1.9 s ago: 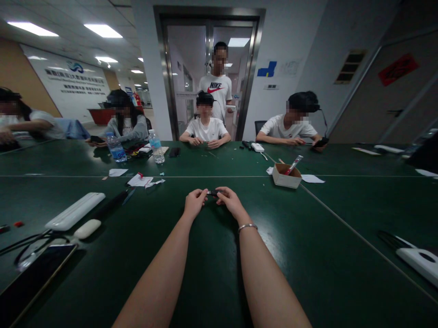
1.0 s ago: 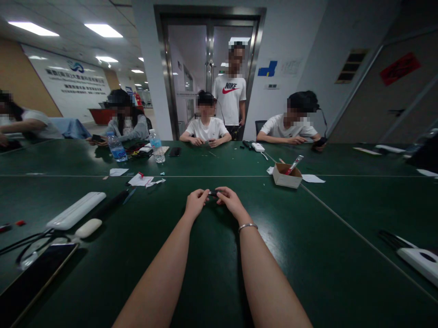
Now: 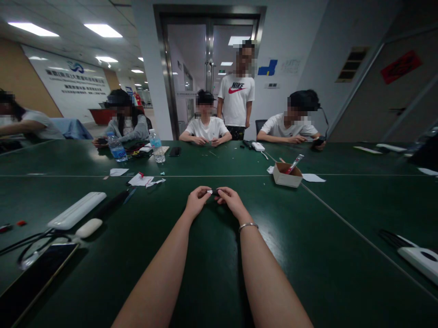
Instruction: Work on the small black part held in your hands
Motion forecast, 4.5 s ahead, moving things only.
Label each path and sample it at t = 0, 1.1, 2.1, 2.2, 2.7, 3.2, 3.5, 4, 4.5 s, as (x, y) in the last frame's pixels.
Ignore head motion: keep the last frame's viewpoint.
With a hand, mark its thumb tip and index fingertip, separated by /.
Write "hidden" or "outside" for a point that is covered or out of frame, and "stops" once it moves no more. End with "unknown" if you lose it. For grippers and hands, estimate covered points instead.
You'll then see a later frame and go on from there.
left hand: (211, 194)/(211, 190) (210, 192)/(208, 186) (209, 192)/(210, 195) (210, 193)/(210, 195) (207, 185)/(209, 197) (210, 190)/(210, 196) stops

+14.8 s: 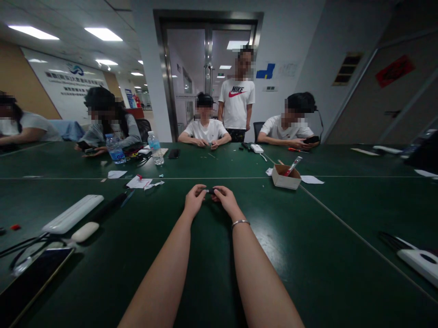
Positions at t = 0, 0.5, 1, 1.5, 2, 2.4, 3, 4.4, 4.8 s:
left hand: (207, 190)/(206, 187) (207, 191)/(208, 190) (206, 189)/(207, 194) (207, 192)/(208, 188) (209, 192)/(207, 190) (207, 189)/(206, 189) (208, 190)/(207, 189) (206, 189)/(206, 194) (206, 188)/(205, 196)

